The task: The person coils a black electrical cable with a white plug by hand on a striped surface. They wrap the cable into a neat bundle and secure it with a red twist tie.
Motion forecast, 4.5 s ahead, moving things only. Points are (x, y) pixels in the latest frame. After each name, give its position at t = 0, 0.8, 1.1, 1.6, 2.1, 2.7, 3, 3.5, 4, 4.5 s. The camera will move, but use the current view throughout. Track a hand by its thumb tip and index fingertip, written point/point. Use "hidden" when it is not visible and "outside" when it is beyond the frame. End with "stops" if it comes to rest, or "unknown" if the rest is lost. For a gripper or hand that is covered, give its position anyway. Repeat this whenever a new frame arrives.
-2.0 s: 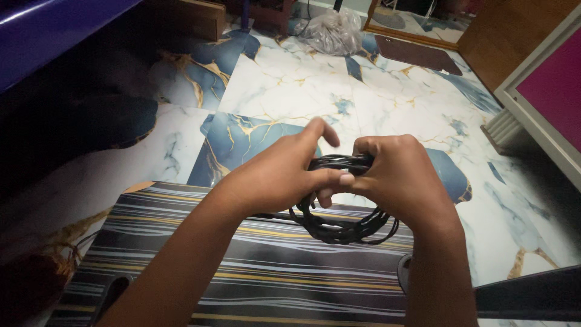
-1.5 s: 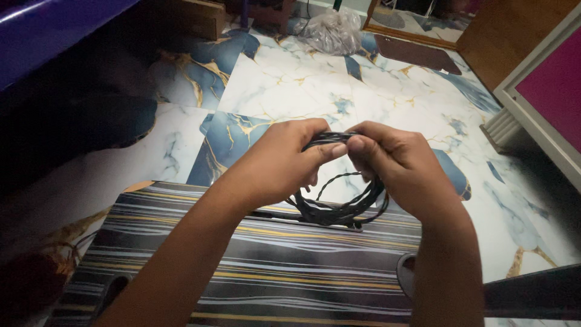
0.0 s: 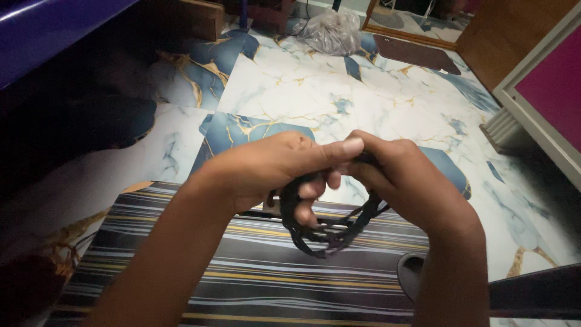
coiled black cable with plug: (331, 204) (355, 139) (352, 147) (334, 210) (329, 184) (352, 141) (337, 188) (350, 179) (362, 148) (352, 195)
left hand: (348, 142)/(332, 185) (334, 95)/(328, 133) (331, 98)/(331, 138) (360, 140)/(335, 194) (362, 135)/(346, 173) (381, 133)/(349, 160) (381, 126)/(357, 186) (380, 142)/(353, 178) (371, 101)/(351, 151) (379, 162)/(361, 181)
right hand: (345, 170)/(345, 162) (364, 121)/(366, 128) (413, 112)/(375, 133) (341, 174)/(349, 166) (335, 172)/(352, 153) (363, 113)/(368, 103) (364, 130)/(359, 111) (356, 124)/(356, 111) (379, 115)/(373, 135) (357, 150)/(358, 127)

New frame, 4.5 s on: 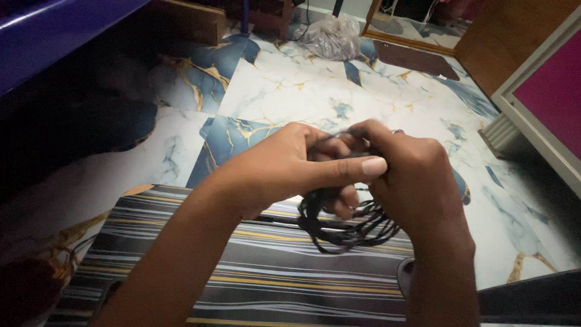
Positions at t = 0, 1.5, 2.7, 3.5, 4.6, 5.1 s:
coiled black cable with plug: (350, 200) (361, 168) (345, 195) (349, 144) (360, 187) (365, 139)
left hand: (376, 168)/(359, 185) (386, 170)/(365, 184) (371, 198)/(349, 145) (362, 117)/(346, 88) (404, 158)/(386, 182) (356, 86)/(334, 145)
right hand: (355, 155)/(355, 132) (372, 126)/(384, 140) (353, 139)/(370, 158) (367, 114)/(364, 119) (364, 125)/(386, 134) (377, 123)/(366, 140)

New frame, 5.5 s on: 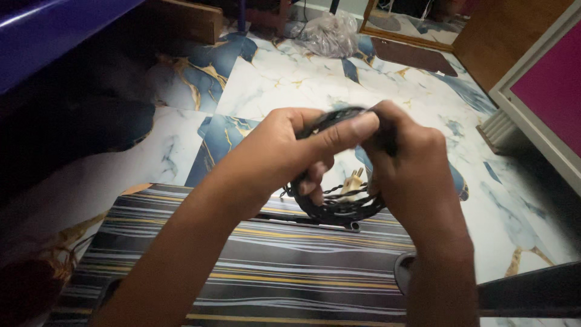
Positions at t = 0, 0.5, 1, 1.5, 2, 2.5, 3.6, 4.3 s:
coiled black cable with plug: (343, 168) (336, 201) (341, 172) (359, 136) (329, 194) (338, 129) (324, 142) (339, 186)
left hand: (372, 124)/(341, 160) (359, 155)/(339, 194) (359, 136)/(346, 159) (341, 87)/(338, 137) (379, 175)/(356, 171) (341, 80)/(330, 99) (336, 105)/(323, 117) (347, 183)/(334, 171)
right hand: (362, 135)/(365, 129) (353, 164)/(346, 153) (342, 157)/(345, 149) (374, 112)/(367, 115) (354, 164)/(346, 134) (362, 122)/(436, 86) (345, 128)/(337, 136) (347, 166)/(348, 144)

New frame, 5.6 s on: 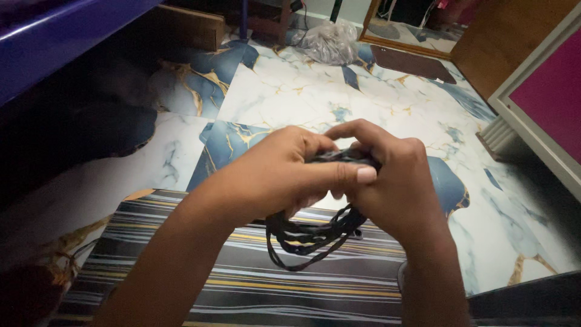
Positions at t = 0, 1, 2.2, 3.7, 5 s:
coiled black cable with plug: (320, 209) (335, 131) (281, 87) (360, 167) (337, 171)
left hand: (365, 175)/(340, 193) (305, 70)/(307, 125) (225, 52)/(248, 86) (333, 100)/(362, 149) (342, 161)/(324, 106)
right hand: (341, 172)/(333, 140) (355, 199)/(346, 175) (448, 166)/(425, 175) (388, 150)/(382, 126) (335, 163)/(357, 133)

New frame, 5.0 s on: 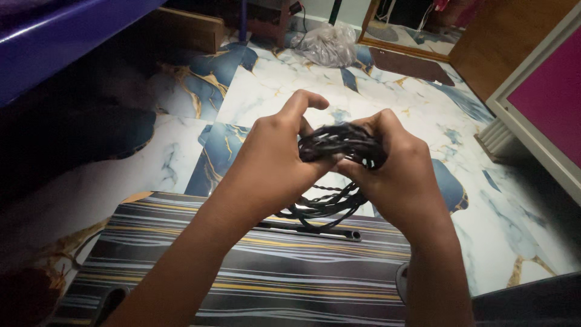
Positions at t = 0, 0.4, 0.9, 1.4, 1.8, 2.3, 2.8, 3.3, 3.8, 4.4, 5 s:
coiled black cable with plug: (336, 173) (338, 176) (335, 196) (342, 167) (340, 176) (324, 204) (336, 99) (315, 129) (323, 118) (324, 98) (351, 165)
left hand: (341, 163)/(324, 108) (353, 189)/(329, 166) (373, 172)/(360, 177) (365, 151)/(356, 156) (355, 161)/(349, 184) (362, 183)/(341, 198) (249, 42)/(282, 97) (230, 38)/(240, 87) (251, 36)/(277, 95) (247, 64)/(281, 105) (357, 148)/(357, 172)
right hand: (335, 164)/(357, 135) (344, 171)/(360, 133) (349, 156)/(339, 131) (346, 144)/(346, 131) (361, 145)/(357, 130) (337, 181)/(334, 150) (330, 186)/(324, 153) (420, 128)/(417, 131) (447, 151)/(451, 155) (348, 132)/(324, 147) (375, 150)/(374, 149)

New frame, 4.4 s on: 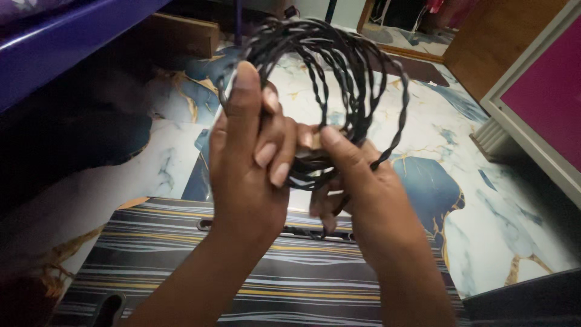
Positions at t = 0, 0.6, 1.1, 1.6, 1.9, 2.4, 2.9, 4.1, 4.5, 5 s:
coiled black cable with plug: (313, 104) (342, 170) (330, 195) (338, 172) (334, 171) (312, 197) (306, 144) (245, 113) (288, 160) (311, 222)
left hand: (234, 73)/(269, 113) (344, 154)/(348, 177) (361, 185)/(343, 213) (362, 179)/(342, 191) (349, 176)/(337, 190) (344, 206)/(323, 211) (309, 109)/(292, 156) (242, 69)/(253, 72) (324, 145)/(327, 147) (314, 132)/(311, 240)
right hand: (338, 137)/(316, 151) (366, 153)/(366, 153) (343, 187)/(342, 153) (344, 168)/(354, 139) (359, 150)/(363, 132) (344, 170)/(338, 135) (340, 183)/(340, 163) (323, 204)/(314, 193) (302, 243)/(305, 223) (323, 255)/(325, 151)

